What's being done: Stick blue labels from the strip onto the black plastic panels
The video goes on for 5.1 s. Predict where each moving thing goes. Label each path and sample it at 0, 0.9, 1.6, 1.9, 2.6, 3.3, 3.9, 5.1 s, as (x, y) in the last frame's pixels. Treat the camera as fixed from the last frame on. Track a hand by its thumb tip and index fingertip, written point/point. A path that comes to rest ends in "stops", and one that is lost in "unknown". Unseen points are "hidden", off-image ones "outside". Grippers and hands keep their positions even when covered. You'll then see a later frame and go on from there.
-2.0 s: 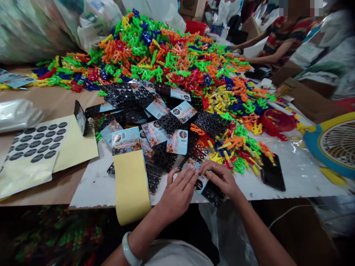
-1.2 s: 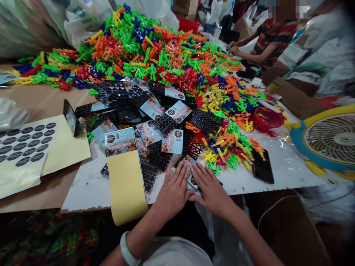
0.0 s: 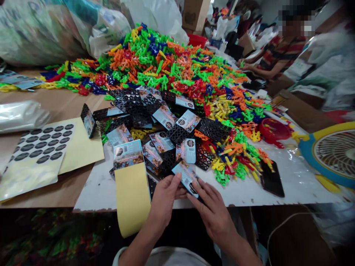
black perforated panel with blue label: (191, 184) (170, 120) stops
yellow label backing strip: (132, 191) (135, 190) (131, 186) (148, 199) (158, 210) (147, 191) (169, 256) (175, 238)
black perforated plastic panel: (213, 131) (211, 129) (219, 192) (197, 196) (192, 194) (192, 194) (192, 194) (194, 187)
blue printed label: (128, 154) (127, 154) (121, 152) (144, 160) (149, 169) (188, 154) (204, 187) (196, 176)
left hand: (184, 172)/(186, 180) (126, 181)/(111, 172) (117, 173)/(117, 169) (141, 179)/(144, 180) (155, 193)/(162, 193) (129, 186)/(135, 182) (175, 233)/(165, 249) (199, 210)/(189, 180)
right hand: (201, 204)/(187, 193) (212, 137)/(214, 126) (242, 215)/(237, 201) (202, 220)/(195, 200) (162, 188)/(153, 184) (206, 152)/(205, 150) (223, 200)/(217, 192) (209, 191)/(203, 183)

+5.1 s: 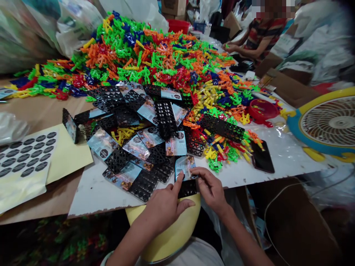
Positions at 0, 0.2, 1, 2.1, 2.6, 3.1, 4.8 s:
yellow label backing strip: (169, 229) (169, 229) (169, 229) (169, 229) (159, 202) (146, 168) hidden
black perforated plastic panel: (186, 179) (186, 178) (185, 179) (183, 189) (201, 178) hidden hidden
blue printed label: (185, 168) (185, 167) (183, 173) (183, 174) (200, 159) hidden hidden
left hand: (191, 200)/(181, 172) (190, 194)/(178, 171) (186, 201)/(178, 175) (178, 209)/(177, 213) unknown
right hand: (200, 180)/(193, 174) (199, 179)/(192, 173) (184, 178)/(176, 165) (193, 187)/(193, 174) (208, 174)/(205, 170) (160, 253)/(147, 205) unknown

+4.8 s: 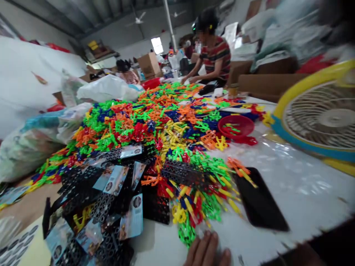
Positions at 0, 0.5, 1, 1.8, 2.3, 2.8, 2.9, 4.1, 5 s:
black perforated plastic panel: (187, 176) (187, 176) (187, 176) outside hidden hidden hidden hidden hidden
black perforated plastic panel: (156, 207) (156, 207) (156, 207) (156, 207) (150, 218) (144, 197) (152, 196) (195, 205) (151, 255)
black perforated plastic panel: hidden hidden hidden hidden hidden hidden hidden (147, 183) (102, 236)

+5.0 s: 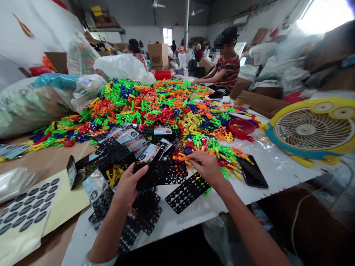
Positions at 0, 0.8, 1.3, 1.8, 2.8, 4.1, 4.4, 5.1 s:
black perforated plastic panel: (189, 192) (192, 200) (292, 209) hidden hidden hidden hidden hidden
left hand: (149, 166)/(147, 163) (148, 171)/(146, 165) (172, 164)/(164, 147) (151, 151)/(147, 140) (143, 147)/(139, 137) (142, 148)/(139, 137) (153, 157)/(154, 152) (101, 207)/(88, 204)
right hand: (189, 160)/(186, 159) (189, 157)/(189, 151) (298, 209)/(296, 198) (214, 162)/(212, 158) (239, 160)/(236, 157) unknown

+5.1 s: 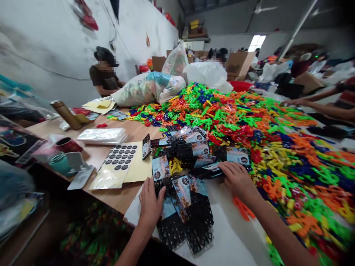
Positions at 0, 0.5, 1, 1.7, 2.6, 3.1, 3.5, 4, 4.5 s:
stack of labelled black panels: (182, 207) (179, 206) (181, 219) (180, 229) (174, 212) (130, 196) (105, 146) stops
left hand: (162, 188)/(153, 178) (161, 171)/(160, 172) (153, 210)/(149, 201) (157, 206)/(162, 199) (139, 197)/(152, 188) (121, 190)/(129, 182) (97, 145)/(100, 145) unknown
right hand: (226, 175)/(218, 166) (221, 172)/(222, 164) (197, 199)/(198, 193) (201, 212)/(197, 202) (199, 203)/(193, 192) (149, 177)/(148, 167) (151, 175)/(151, 169) (172, 157)/(175, 148) (199, 168)/(209, 166)

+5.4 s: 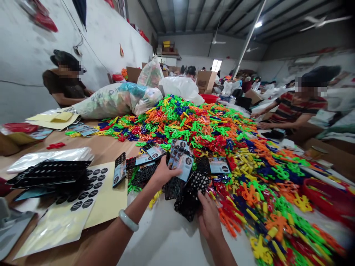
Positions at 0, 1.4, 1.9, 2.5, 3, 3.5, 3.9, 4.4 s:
bunch of labelled black panels: (186, 177) hidden hidden (95, 147) stops
black perforated panel with blue label: (214, 166) (214, 166) (209, 166) (150, 154) (130, 154) (128, 148) stops
black perforated panel with blue label: (145, 158) (145, 158) (145, 158) (145, 158) (145, 158) (125, 167) (108, 154) hidden
right hand: (198, 190)/(198, 183) (167, 175)/(160, 169) (216, 169)/(210, 158) (150, 151)/(151, 151) (131, 146)/(132, 150) (152, 172)/(143, 163) (135, 156)/(131, 156) (136, 166)/(139, 161)

